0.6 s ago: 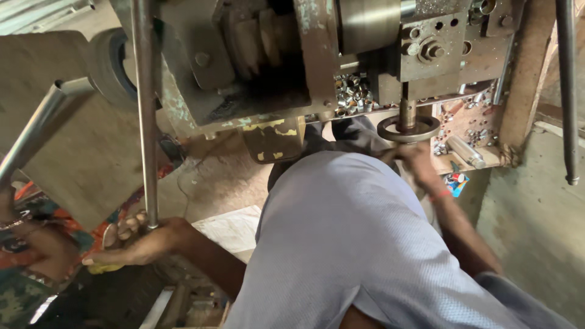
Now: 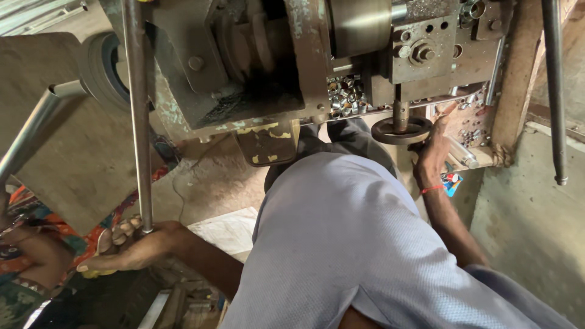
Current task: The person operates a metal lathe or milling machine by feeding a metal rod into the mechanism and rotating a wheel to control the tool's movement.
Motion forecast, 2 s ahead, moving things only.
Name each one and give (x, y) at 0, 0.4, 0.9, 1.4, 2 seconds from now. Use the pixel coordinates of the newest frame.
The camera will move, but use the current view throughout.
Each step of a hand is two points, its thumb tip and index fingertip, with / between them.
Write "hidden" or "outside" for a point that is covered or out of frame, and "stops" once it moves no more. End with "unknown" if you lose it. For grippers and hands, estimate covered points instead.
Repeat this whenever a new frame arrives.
left hand: (80, 269)/(112, 238) (85, 269)/(113, 238) (81, 269)/(114, 239) (99, 275)/(124, 239) (82, 268)/(112, 237)
right hand: (447, 126)/(416, 127) (457, 119)/(422, 135) (401, 134)/(396, 131) (393, 132)/(381, 126) (382, 143)/(377, 140)

